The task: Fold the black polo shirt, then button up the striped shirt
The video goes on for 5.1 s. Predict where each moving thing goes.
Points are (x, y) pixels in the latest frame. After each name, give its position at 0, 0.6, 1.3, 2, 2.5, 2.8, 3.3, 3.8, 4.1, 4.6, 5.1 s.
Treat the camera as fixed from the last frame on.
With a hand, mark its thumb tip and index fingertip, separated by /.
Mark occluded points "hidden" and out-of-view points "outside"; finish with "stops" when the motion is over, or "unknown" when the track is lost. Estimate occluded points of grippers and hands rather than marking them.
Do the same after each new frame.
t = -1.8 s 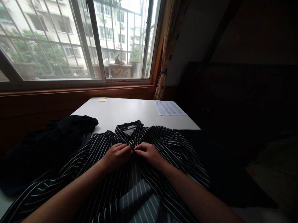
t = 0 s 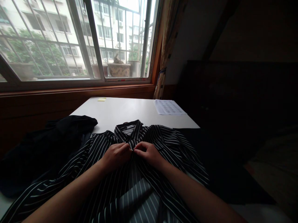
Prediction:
left hand: (130, 151)/(126, 155) (130, 151)/(125, 156) (130, 151)/(125, 156) (131, 153)/(129, 155) (131, 154)/(131, 153) stops

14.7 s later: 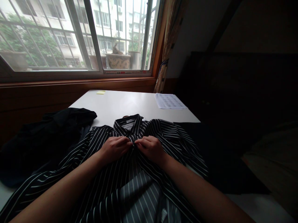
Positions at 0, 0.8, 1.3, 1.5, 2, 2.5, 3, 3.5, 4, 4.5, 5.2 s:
left hand: (129, 147)/(132, 145) (127, 142)/(132, 137) (124, 139)/(129, 132) (126, 141)/(129, 131) (126, 141)/(129, 131) (126, 141)/(129, 131) (124, 138)/(128, 135) (128, 146)/(130, 143) (127, 145)/(128, 143) (127, 144)/(132, 138) (123, 138)/(127, 130)
right hand: (137, 144)/(135, 144) (135, 147)/(133, 143) (134, 154)/(129, 149) (133, 152)/(129, 140) (133, 151)/(129, 142) (134, 150)/(129, 145) (134, 151)/(129, 147) (134, 151)/(130, 148) (135, 150)/(130, 148) (136, 147)/(133, 144) (132, 157)/(137, 153)

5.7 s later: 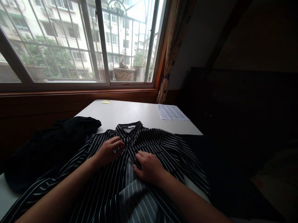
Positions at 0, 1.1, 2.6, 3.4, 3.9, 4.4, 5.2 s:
left hand: (123, 147)/(124, 149) (123, 162)/(127, 164) (133, 163)/(131, 165) (133, 163)/(130, 165) (133, 162)/(130, 165) (132, 161)/(129, 163) (133, 164)/(131, 165)
right hand: (135, 166)/(138, 163) (138, 160)/(137, 161) (137, 158)/(136, 159) (138, 159)/(136, 159) (137, 161)/(136, 158) (135, 163)/(137, 161) (139, 158)/(139, 158)

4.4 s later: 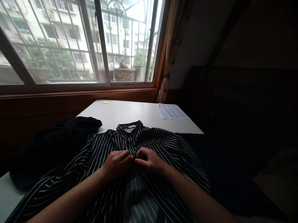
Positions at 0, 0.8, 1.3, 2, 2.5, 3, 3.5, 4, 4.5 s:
right hand: (135, 162)/(137, 159) (139, 157)/(139, 157) (138, 159)/(137, 159) (140, 159)/(137, 158) (137, 161)/(136, 159) stops

